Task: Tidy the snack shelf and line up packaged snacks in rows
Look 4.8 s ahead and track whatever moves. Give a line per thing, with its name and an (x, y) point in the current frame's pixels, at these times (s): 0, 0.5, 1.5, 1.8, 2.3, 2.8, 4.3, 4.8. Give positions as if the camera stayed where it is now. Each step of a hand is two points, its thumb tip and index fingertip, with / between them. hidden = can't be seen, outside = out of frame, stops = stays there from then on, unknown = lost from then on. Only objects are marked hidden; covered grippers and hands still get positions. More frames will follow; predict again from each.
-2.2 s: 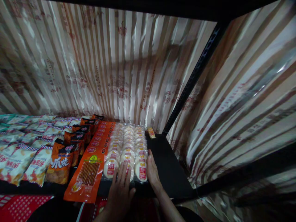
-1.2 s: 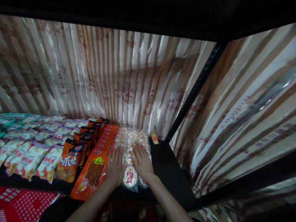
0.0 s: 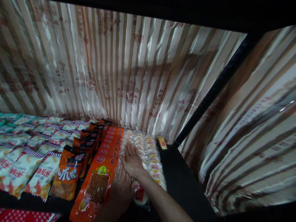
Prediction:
left hand: (134, 179)/(131, 165) (134, 179)/(130, 164) (142, 184)/(141, 168) (149, 197)/(146, 177) (149, 196)/(146, 176) (148, 195)/(145, 176) (161, 214)/(155, 187) (158, 210)/(154, 184)
right hand: (121, 155)/(125, 146) (121, 149)/(126, 141) (130, 142)/(134, 136) (131, 143)/(136, 137) (131, 143)/(137, 137) (132, 144)/(137, 137) (138, 143)/(141, 138) (135, 145)/(138, 139)

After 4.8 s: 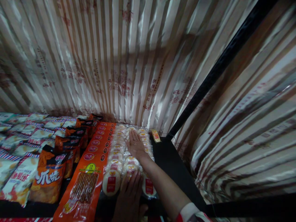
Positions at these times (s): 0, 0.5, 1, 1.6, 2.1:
left hand: (148, 203)/(144, 178) (154, 217)/(152, 198) (155, 172)/(160, 163) (150, 145)/(152, 140) (154, 144)/(154, 139)
right hand: (126, 140)/(130, 132) (159, 149)/(162, 143) (162, 144)/(163, 138) (155, 141)/(155, 139) (154, 140)/(153, 134)

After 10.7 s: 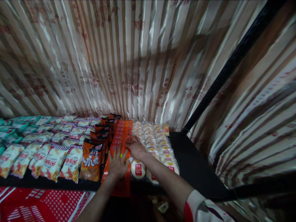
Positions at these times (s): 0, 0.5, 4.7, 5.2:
left hand: (128, 159)/(127, 149) (128, 159)/(127, 148) (165, 206)/(164, 211) (171, 208)/(171, 213)
right hand: (129, 149)/(124, 146) (134, 145)/(128, 140) outside outside

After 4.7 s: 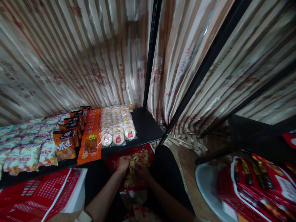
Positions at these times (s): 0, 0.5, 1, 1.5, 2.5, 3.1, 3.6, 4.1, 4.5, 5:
small yellow snack packet with red label: (133, 163) (134, 161) (135, 160) (137, 160) (142, 156) (141, 154) (141, 152) (143, 146) (144, 141) (145, 135)
right hand: (134, 168)/(131, 167) (135, 164)/(134, 165) (138, 164)/(138, 165) (143, 162)/(142, 160) (148, 157)/(147, 153) (149, 152)/(148, 152) (147, 152)/(147, 150) (146, 149)/(146, 146) (146, 145)/(146, 141) (146, 137)/(145, 133)

